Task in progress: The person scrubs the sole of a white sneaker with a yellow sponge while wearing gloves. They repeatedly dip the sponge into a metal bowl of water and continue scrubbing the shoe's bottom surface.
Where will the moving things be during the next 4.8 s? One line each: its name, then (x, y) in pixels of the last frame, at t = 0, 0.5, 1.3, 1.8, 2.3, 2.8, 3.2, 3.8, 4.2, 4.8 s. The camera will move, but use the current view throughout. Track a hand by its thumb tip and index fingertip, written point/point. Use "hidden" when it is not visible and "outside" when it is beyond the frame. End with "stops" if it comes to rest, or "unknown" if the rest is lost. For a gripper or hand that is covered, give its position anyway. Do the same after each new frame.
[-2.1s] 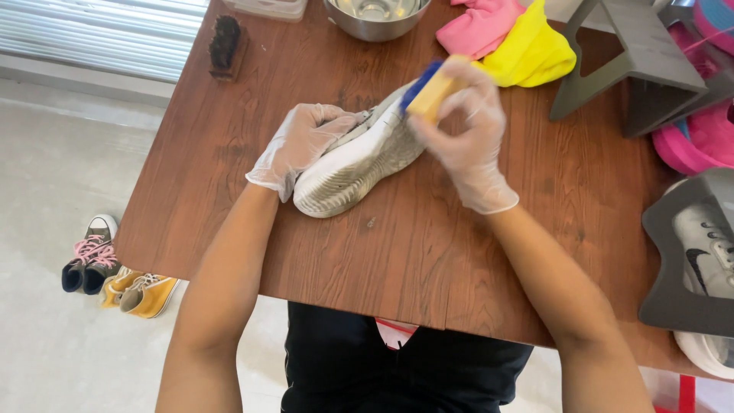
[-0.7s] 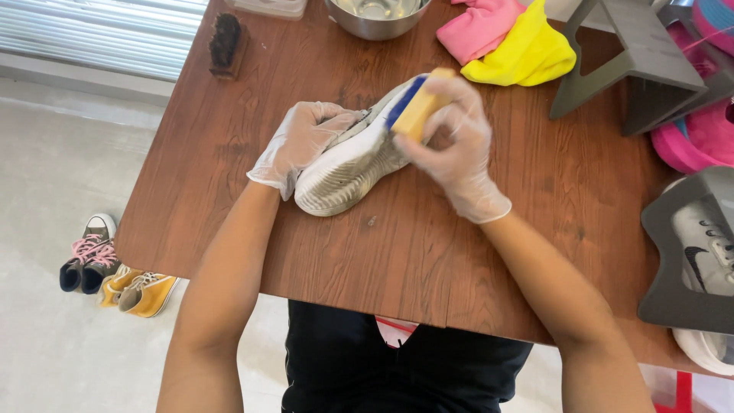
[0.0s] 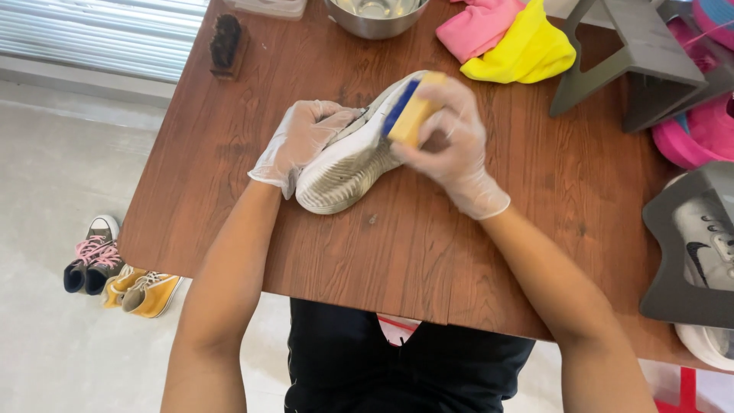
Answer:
yellow scrub brush with blue bristles: (412, 110) (410, 119) (393, 134) (432, 95) (437, 88) (435, 91) (443, 77) (426, 86) (392, 138) (433, 85)
right hand: (395, 138)/(427, 144) (388, 142)/(425, 147) (373, 160)/(413, 161) (422, 108)/(447, 119) (428, 98)/(450, 111) (422, 125)/(450, 89) (447, 96)/(456, 63) (433, 101)/(433, 68) (404, 140)/(404, 111) (438, 101)/(454, 60)

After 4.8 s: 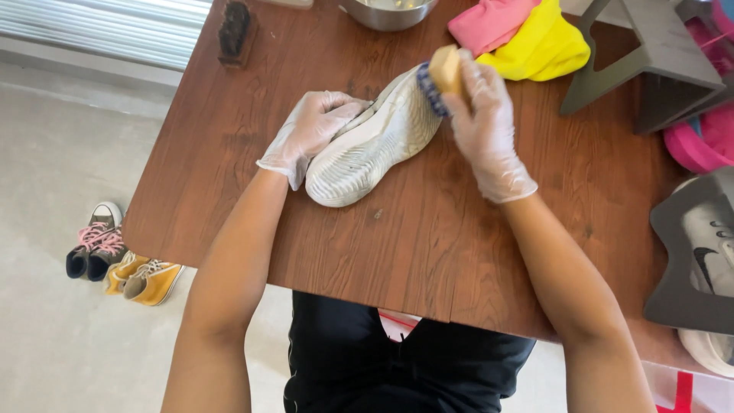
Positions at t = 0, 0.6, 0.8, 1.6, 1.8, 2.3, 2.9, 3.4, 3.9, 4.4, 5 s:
yellow scrub brush with blue bristles: (443, 78) (463, 66) (419, 90) (382, 133) (426, 86) (439, 67) (458, 63) (449, 55) (446, 60) (460, 74) (459, 86)
right hand: (448, 95)/(466, 53) (466, 81)/(491, 40) (427, 112)/(447, 68) (397, 148)/(403, 114) (430, 106)/(453, 62) (451, 79)/(465, 38) (466, 70)/(471, 37) (460, 70)/(464, 26) (458, 76)/(462, 32) (462, 83)/(470, 53) (461, 98)/(466, 74)

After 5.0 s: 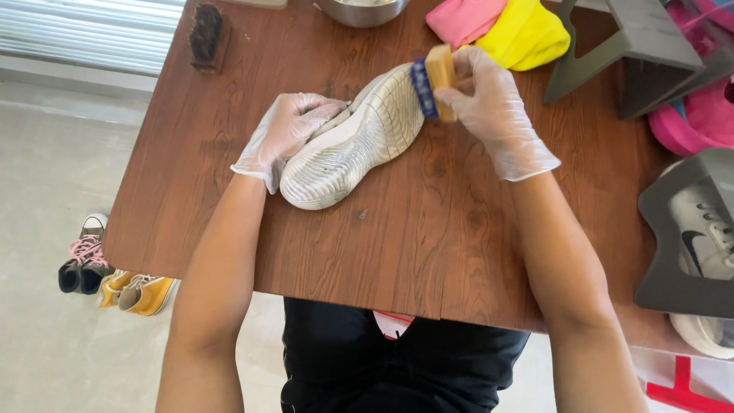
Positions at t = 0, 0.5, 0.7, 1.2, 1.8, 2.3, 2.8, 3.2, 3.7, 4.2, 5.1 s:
yellow scrub brush with blue bristles: (436, 84) (421, 81) (407, 101) (399, 105) (400, 89) (400, 89) (415, 79) (419, 68) (407, 86) (428, 63) (427, 72)
right hand: (439, 96)/(442, 72) (422, 96)/(431, 67) (410, 115)/(415, 88) (399, 128)/(409, 83) (413, 106)/(404, 61) (390, 94)/(398, 63) (401, 87)/(410, 52) (404, 79)/(416, 39) (393, 98)/(401, 60) (421, 60)/(425, 36) (426, 73)/(424, 50)

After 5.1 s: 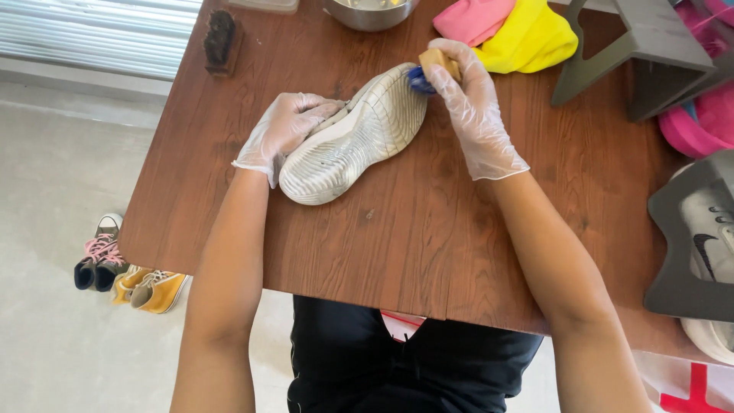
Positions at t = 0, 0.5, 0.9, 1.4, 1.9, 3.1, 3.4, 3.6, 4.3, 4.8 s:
white sneaker: (356, 134) (345, 133) (348, 132) (349, 135) (350, 134) (340, 141) (338, 139) (340, 138) (336, 140) (355, 131)
yellow scrub brush with blue bristles: (432, 70) (413, 98) (459, 53) (431, 77) (428, 63) (382, 92) (377, 118) (400, 77) (383, 103) (298, 16)
right hand: (431, 71)/(430, 49) (399, 115)/(407, 82) (464, 53)/(469, 37) (423, 71)/(424, 63) (422, 69)/(425, 42) (366, 117)/(375, 70) (366, 153)/(362, 126) (382, 107)/(387, 77) (371, 136)/(371, 105) unknown

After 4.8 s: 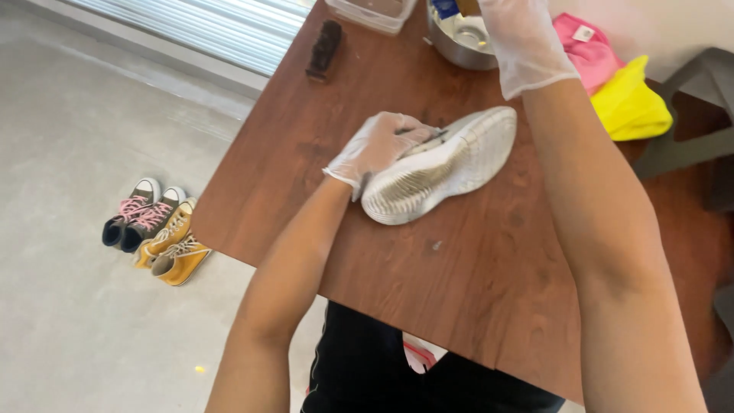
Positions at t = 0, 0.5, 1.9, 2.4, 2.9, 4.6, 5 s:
white sneaker: (442, 165) (418, 184) (425, 175) (422, 177) (424, 180) (422, 175) (427, 180)
yellow scrub brush with blue bristles: (404, 41) outside hidden hidden outside (498, 14) (526, 82)
left hand: (437, 136)/(435, 134) (422, 132)/(426, 137) (425, 130)/(432, 131) (424, 132)/(430, 131) (423, 135)/(429, 136) (414, 137)/(421, 144) (419, 145)/(426, 151)

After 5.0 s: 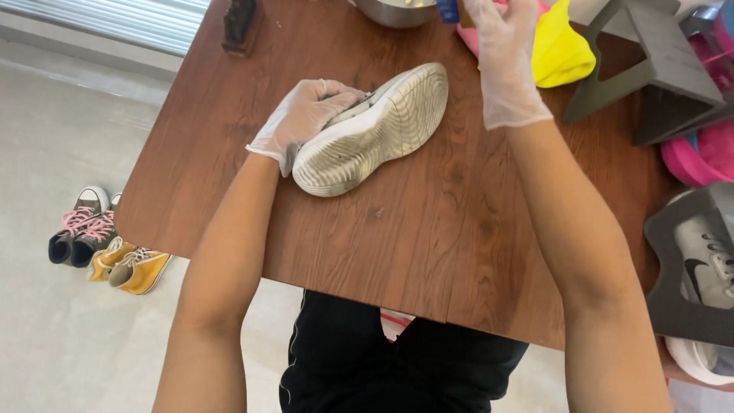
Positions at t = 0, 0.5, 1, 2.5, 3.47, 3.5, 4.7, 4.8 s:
white sneaker: (373, 131) (374, 140) (379, 139) (374, 136) (386, 132) (386, 132) (389, 120) (389, 123)
yellow scrub brush with blue bristles: (458, 10) (418, 126) (447, 82) (403, 130) (426, 141) (436, 131) (413, 153) (417, 149)
left hand: (357, 94)/(369, 102) (368, 99)/(378, 109) (373, 101)/(382, 106) (376, 100)/(383, 108) (376, 105)/(379, 104) (377, 105)/(380, 104) (376, 99)/(378, 98) (375, 100)/(376, 99)
right hand: outside (397, 162)/(422, 125) (420, 115)/(437, 85) (384, 163)/(400, 130) (401, 172)/(418, 140) (411, 159)/(429, 126) (389, 184)/(412, 149) (392, 178)/(415, 143)

